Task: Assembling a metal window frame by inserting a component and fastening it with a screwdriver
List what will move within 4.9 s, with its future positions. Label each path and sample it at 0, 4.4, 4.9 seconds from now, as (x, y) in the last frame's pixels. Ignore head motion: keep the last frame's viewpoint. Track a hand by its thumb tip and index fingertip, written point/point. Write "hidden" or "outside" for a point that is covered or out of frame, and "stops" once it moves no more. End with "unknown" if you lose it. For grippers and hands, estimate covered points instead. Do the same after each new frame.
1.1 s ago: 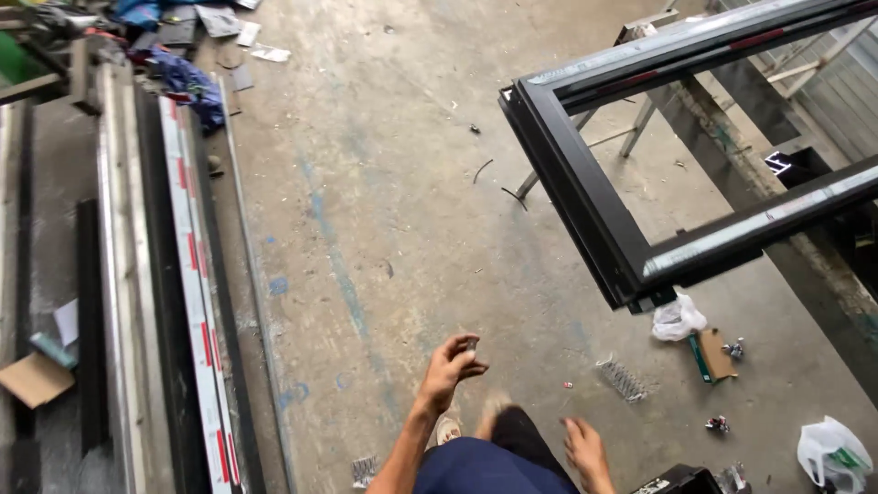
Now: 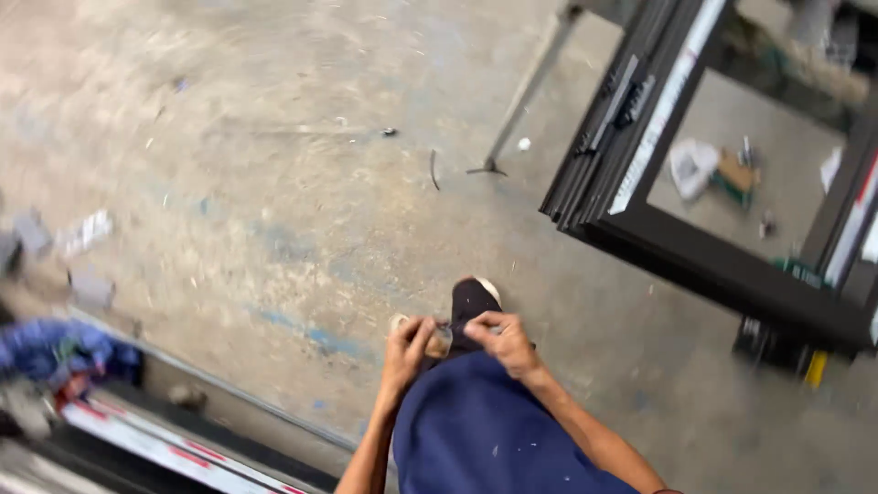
handful of small metal plates: (442, 327) (509, 239) (511, 216)
right hand: (469, 330)/(468, 331) (524, 233)/(544, 247) (521, 209)/(544, 238)

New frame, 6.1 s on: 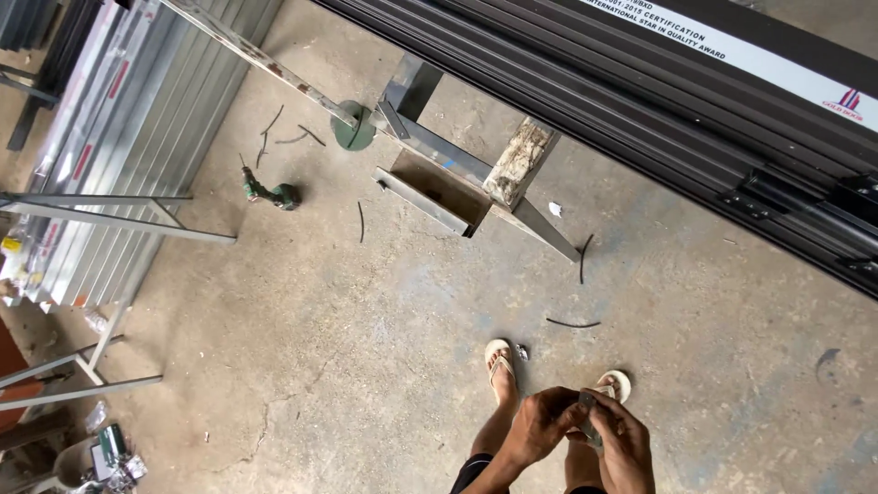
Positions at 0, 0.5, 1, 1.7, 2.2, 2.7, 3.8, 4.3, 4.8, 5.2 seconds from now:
handful of small metal plates: (587, 423) (637, 402) hidden hidden hidden hidden hidden (624, 378) hidden hidden
small silver metal plate: hidden hidden (780, 440) outside outside outside hidden hidden hidden hidden
small silver metal plate: hidden hidden hidden hidden hidden hidden hidden (638, 374) (653, 382) (706, 395)
left hand: (585, 406)/(583, 401) (635, 408)/(632, 406) (772, 442)/(769, 399) (860, 418)/(876, 390) (690, 404)/(700, 396) (653, 385)/(661, 382) (583, 369)/(587, 358) (627, 376)/(622, 354) (635, 379)/(635, 373) (700, 394)/(693, 390)
right hand: (593, 406)/(586, 390) (659, 420)/(646, 421) (784, 458)/(779, 444) outside outside outside (770, 329)/(776, 305) (639, 383)/(631, 357) (681, 394)/(671, 394) (717, 410)/(717, 401)

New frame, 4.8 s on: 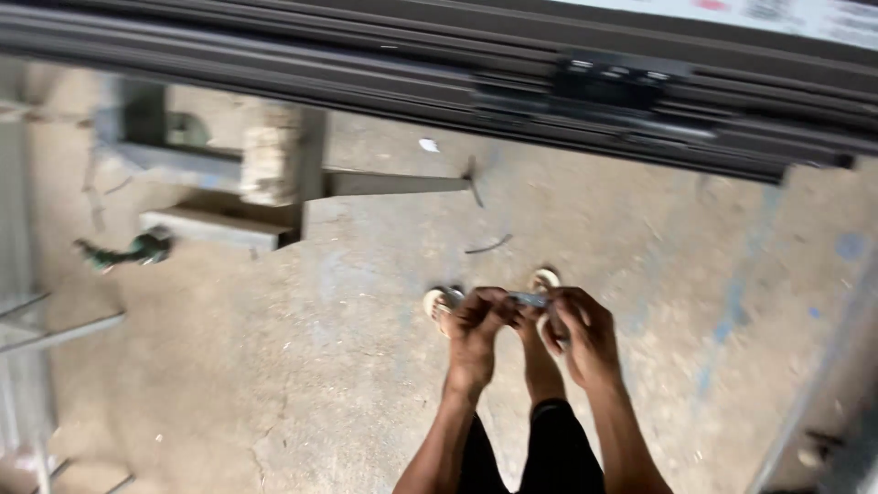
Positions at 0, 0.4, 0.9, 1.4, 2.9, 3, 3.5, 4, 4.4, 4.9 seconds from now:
handful of small metal plates: hidden hidden hidden hidden (493, 285) (497, 288) (518, 304) hidden hidden hidden
small silver metal plate: (528, 299) (569, 295) (608, 305) (791, 172) hidden hidden hidden hidden hidden hidden
small silver metal plate: hidden hidden hidden hidden hidden hidden hidden (550, 293) (643, 246) (799, 168)
left hand: (510, 306)/(509, 299) (560, 299)/(556, 296) (597, 313)/(586, 291) (559, 291)/(557, 270) (486, 295)/(488, 281) (477, 302)/(482, 291) (525, 297)/(525, 283) (537, 294)/(543, 291) (590, 301)/(591, 282) (568, 293)/(565, 273)
right hand: (556, 298)/(550, 300) (585, 302)/(582, 294) (621, 314)/(617, 305) (808, 191)/(822, 174) (612, 212)/(603, 196) (609, 234)/(623, 188) (538, 300)/(533, 273) (572, 299)/(563, 292) (636, 298)/(635, 289) (800, 176)/(789, 170)

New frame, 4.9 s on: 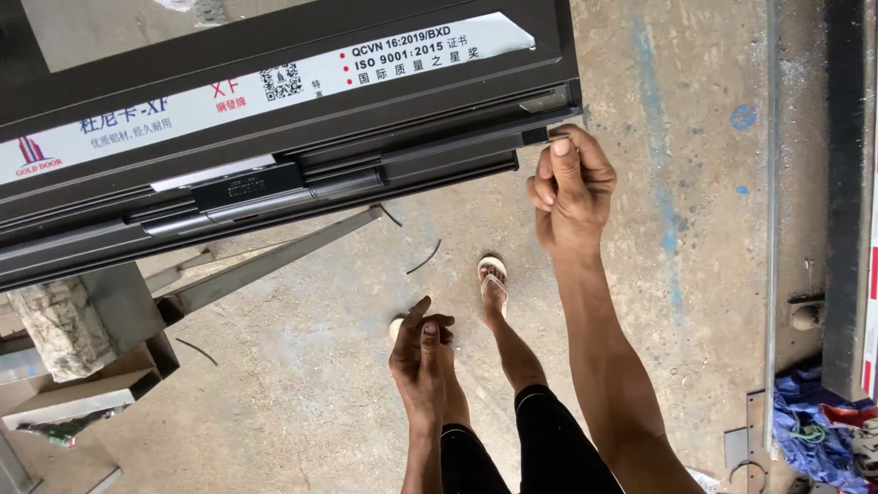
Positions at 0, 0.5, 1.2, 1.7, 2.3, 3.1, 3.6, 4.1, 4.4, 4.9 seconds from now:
handful of small metal plates: hidden hidden (397, 323) (376, 333) hidden hidden (394, 319) (396, 319) (394, 316) (384, 322)
small silver metal plate: hidden hidden hidden hidden (405, 331) (494, 268) (550, 137) (564, 130) hidden hidden
left hand: (428, 326)/(429, 300) (415, 324)/(417, 301) (396, 330)/(398, 309) (374, 344)/(378, 323) (405, 344)/(409, 335) (405, 345)/(395, 313) (388, 335)/(396, 318) (384, 332)/(393, 314) (384, 331)/(394, 316) (372, 337)/(383, 320)
right hand: (559, 145)/(551, 141) (562, 142)/(557, 131) (511, 192)/(543, 146) (406, 253)/(401, 268) (412, 347)/(396, 314) (502, 268)/(492, 277) (563, 142)/(554, 138) (565, 137)/(559, 134) (545, 145)/(542, 154) (398, 242)/(407, 191)

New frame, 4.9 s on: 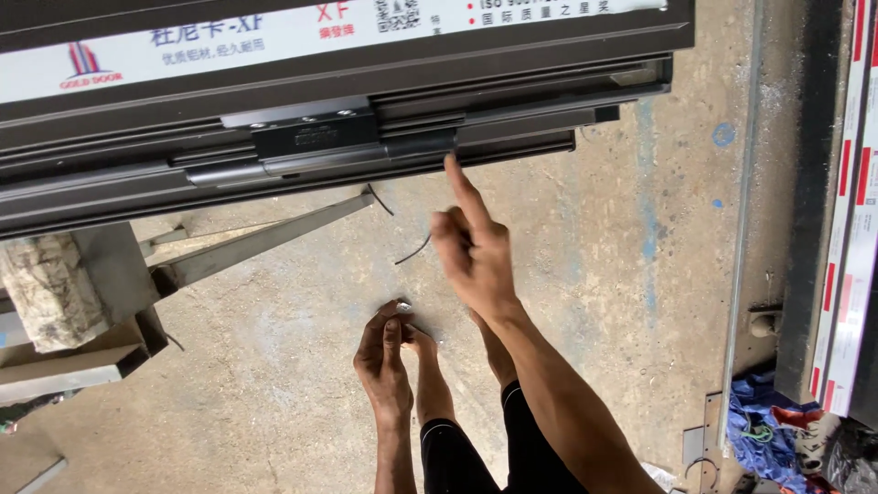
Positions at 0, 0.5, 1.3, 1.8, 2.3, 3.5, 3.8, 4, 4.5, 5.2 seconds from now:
handful of small metal plates: (402, 307) hidden hidden hidden hidden (423, 307) (408, 311) (404, 313) hidden hidden
small silver metal plate: hidden hidden hidden (470, 327) (619, 175) hidden hidden hidden hidden hidden
left hand: (390, 321)/(401, 306) (410, 320)/(414, 303) (413, 319)/(417, 306) (451, 316)/(458, 318) (446, 323)/(442, 297) (415, 320)/(421, 302) (399, 327)/(406, 309) (394, 329)/(405, 314) (497, 325)/(490, 325) (449, 314)/(437, 289)
right hand: (434, 223)/(452, 170) (450, 315)/(433, 263) (511, 310)/(508, 279) (489, 341)/(477, 323) (636, 173)/(615, 170) (495, 187)/(572, 135) (437, 212)/(454, 169) (474, 226)/(492, 179) (516, 292)/(489, 262) (620, 136)/(629, 115)

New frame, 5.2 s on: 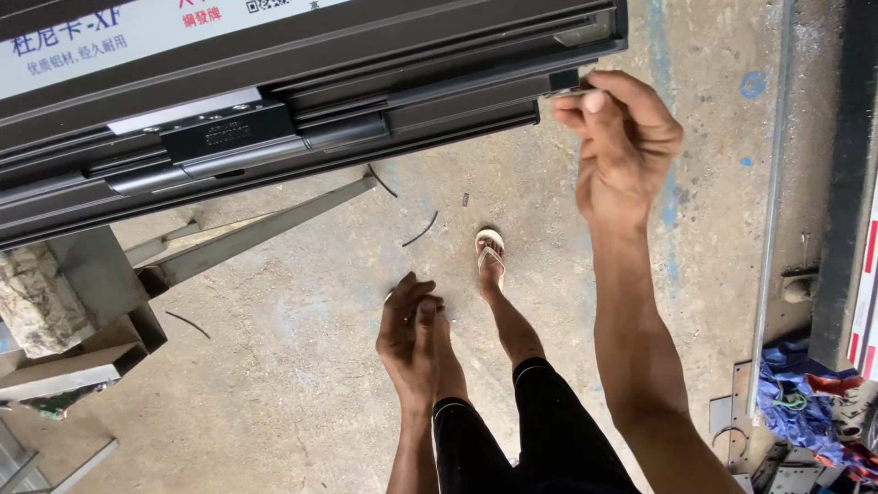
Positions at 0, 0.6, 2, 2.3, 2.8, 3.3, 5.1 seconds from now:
left hand: (427, 304)/(415, 278) (418, 308)/(415, 286) (406, 305)/(406, 285) (405, 302)/(406, 282) (384, 313)/(383, 293) (183, 306)/(149, 288) (521, 253)/(520, 250)
right hand: (590, 103)/(598, 79) (567, 98)/(583, 76) (579, 94)/(585, 83) (556, 117)/(551, 103) (398, 189)/(438, 125) (444, 252)/(456, 209) (567, 356)/(567, 343)

